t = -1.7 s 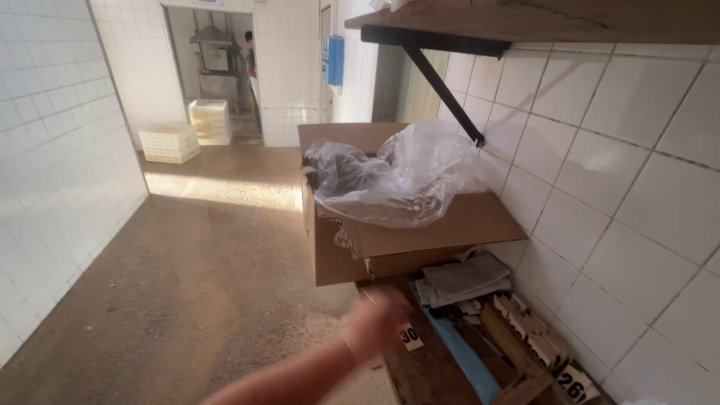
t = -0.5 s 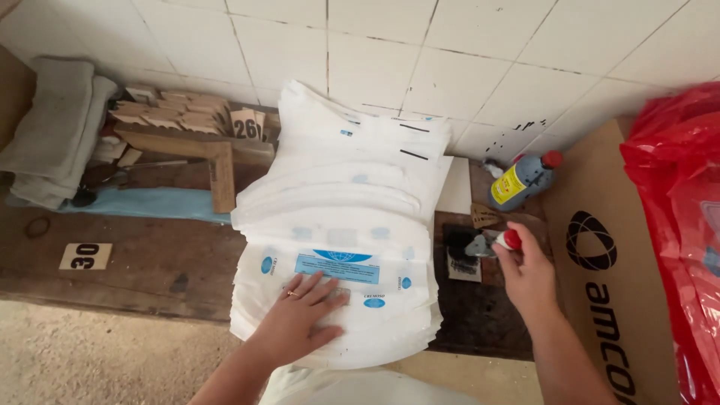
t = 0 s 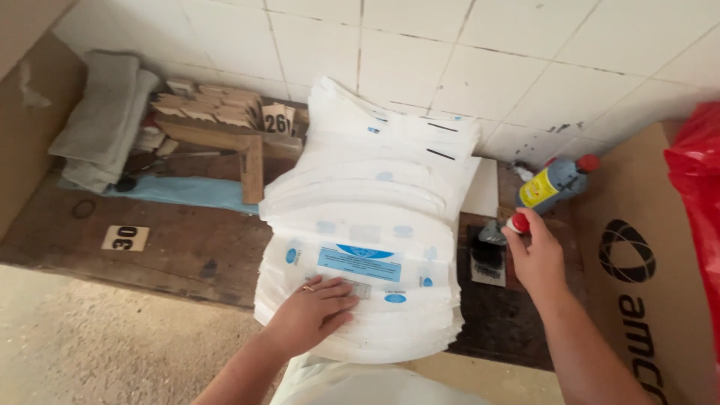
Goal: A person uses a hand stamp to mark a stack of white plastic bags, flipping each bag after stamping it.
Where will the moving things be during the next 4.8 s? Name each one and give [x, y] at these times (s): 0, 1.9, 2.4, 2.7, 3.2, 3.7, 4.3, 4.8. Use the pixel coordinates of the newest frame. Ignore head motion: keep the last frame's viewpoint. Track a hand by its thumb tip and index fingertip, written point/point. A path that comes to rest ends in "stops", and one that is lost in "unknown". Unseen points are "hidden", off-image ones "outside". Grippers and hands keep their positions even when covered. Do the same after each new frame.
hand stamp with red knob: [503, 230] hidden hidden hidden [471, 219] [502, 236] [502, 252] [401, 278]
stack of white plastic bags: [362, 231] [362, 231] [362, 231] [362, 231] [362, 231] [361, 235] [383, 240] [376, 232]
left hand: [349, 318]/[357, 302] [356, 322]/[362, 311] [330, 307]/[334, 287] [338, 305]/[343, 292] [289, 307]/[292, 289] [322, 306]/[327, 293] [340, 211]/[341, 200] [340, 303]/[363, 288]

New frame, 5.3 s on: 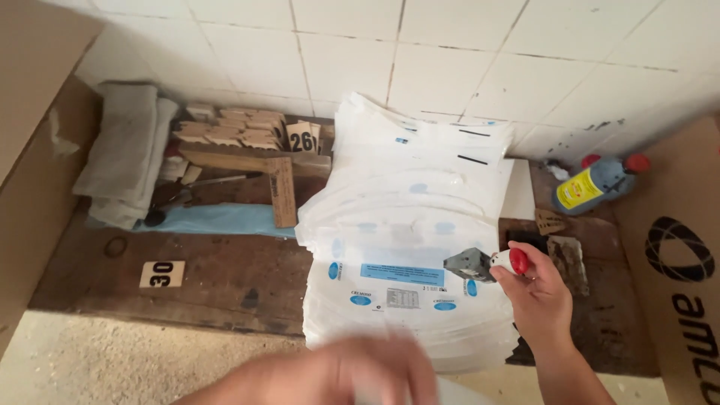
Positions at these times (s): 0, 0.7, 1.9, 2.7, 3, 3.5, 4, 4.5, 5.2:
hand stamp with red knob: [486, 263] [511, 287] [505, 300] [506, 264] [524, 278] [508, 294] [441, 283] [563, 230] [548, 238]
left hand: [397, 391]/[387, 384] [352, 311]/[361, 308] [365, 262]/[354, 263] [351, 294]/[350, 295] [355, 299]/[361, 296] [372, 293]/[342, 277] [374, 282]/[381, 261] [379, 299]/[376, 302] [384, 266]/[376, 273]
right hand: [496, 271]/[510, 249] [523, 295]/[544, 276] [513, 305]/[523, 273] [522, 268]/[529, 245] [541, 286]/[552, 262] [519, 304]/[527, 275] [436, 293]/[445, 272] [566, 237]/[577, 213] [546, 242]/[562, 221]

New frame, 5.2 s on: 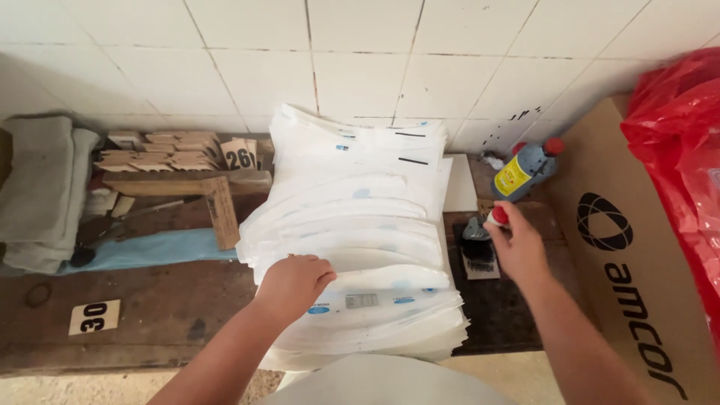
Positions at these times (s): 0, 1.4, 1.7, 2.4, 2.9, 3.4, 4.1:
hand stamp with red knob: [485, 224] [437, 255] [444, 273] [414, 260] [465, 271] [393, 290] [499, 226]
left hand: [329, 273]/[323, 281] [325, 317]/[312, 314] [331, 293]/[307, 294] [339, 330]/[329, 332] [349, 316]/[320, 309] [353, 274]/[350, 254] [349, 324]/[330, 318]
right hand: [483, 228]/[495, 206] [449, 256]/[455, 229] [455, 280]/[462, 249] [419, 264]/[425, 239] [480, 275]/[490, 248] [389, 297]/[394, 282] [501, 231]/[509, 207]

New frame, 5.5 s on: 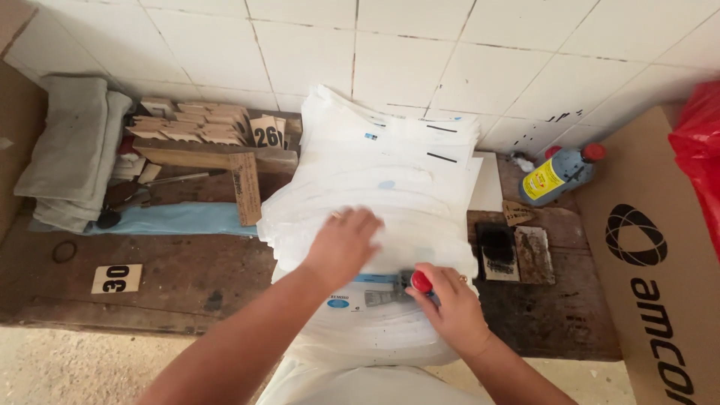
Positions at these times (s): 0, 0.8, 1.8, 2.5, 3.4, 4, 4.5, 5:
hand stamp with red knob: [413, 282] [421, 278] [511, 235] [480, 249] [492, 267] [509, 288] [465, 278] [418, 272]
left hand: [376, 250]/[378, 232] [336, 230]/[337, 227] [343, 277]/[336, 284] [390, 323]/[403, 296] [339, 315]/[340, 315] [331, 253]/[327, 259] [398, 302]/[410, 280] [415, 300]/[395, 268]
right hand: [411, 290]/[417, 268] [418, 290]/[421, 271] [515, 239]/[529, 218] [491, 249]/[499, 224] [513, 268]/[520, 245] [532, 292]/[542, 264] [478, 290]/[490, 257] [418, 281]/[426, 253]

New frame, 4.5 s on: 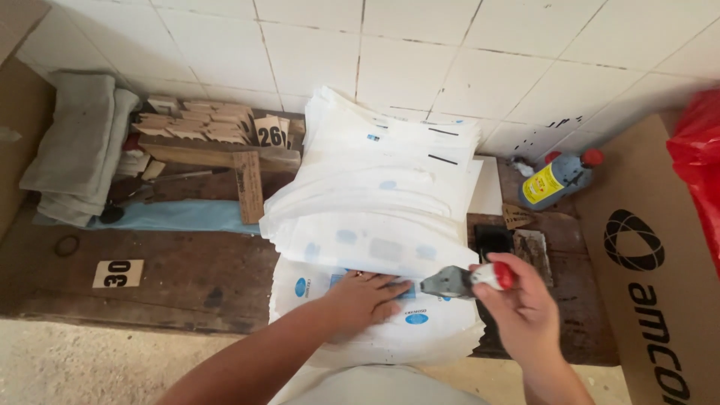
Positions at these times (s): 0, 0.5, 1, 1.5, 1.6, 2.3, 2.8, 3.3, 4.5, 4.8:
hand stamp with red knob: [465, 279] [418, 273] [444, 268] [417, 264] [430, 256] [511, 236] [525, 225] [524, 265] [418, 273] [407, 255]
left hand: [399, 303]/[410, 282] [415, 301]/[395, 270] [416, 299]/[416, 273] [414, 307]/[400, 259] [417, 310]/[402, 259] [414, 298]/[407, 256] [395, 299]/[393, 274] [353, 322]/[361, 317] [372, 255]/[360, 199] [372, 307]/[375, 285]
right hand: [478, 291]/[489, 259] [418, 282]/[426, 255] [448, 278]/[458, 251] [414, 272]/[421, 248] [432, 262]/[444, 235] [511, 241]/[527, 219] [533, 228]/[549, 210] [540, 265]/[555, 246] [416, 285]/[427, 257] [407, 260]/[417, 237]

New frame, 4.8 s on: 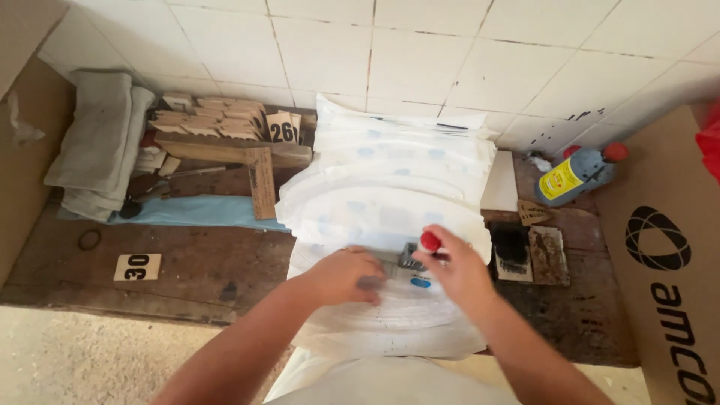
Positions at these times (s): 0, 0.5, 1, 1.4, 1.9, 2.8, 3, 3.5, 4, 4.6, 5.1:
hand stamp with red knob: [419, 250] [469, 257] [420, 255] [538, 218] [528, 228] [420, 265] [435, 245] [476, 262] [418, 263] [537, 233] [527, 223]
left hand: [382, 302]/[386, 279] [371, 272]/[365, 266] [394, 268]/[395, 247] [370, 285]/[365, 282] [391, 270]/[381, 268] [395, 251]/[398, 236] [377, 291]/[375, 290] [394, 263]/[359, 263] [397, 287]/[406, 258] [372, 241]/[370, 240] [383, 281]/[392, 243]
right hand: [418, 256]/[429, 232] [485, 264]/[502, 237] [415, 261]/[425, 237] [537, 226]/[560, 200] [526, 230]/[542, 208] [415, 269]/[423, 255] [435, 250]/[446, 225] [485, 269]/[499, 239] [411, 269]/[418, 256] [536, 238]/[555, 214] [528, 227]/[538, 209]

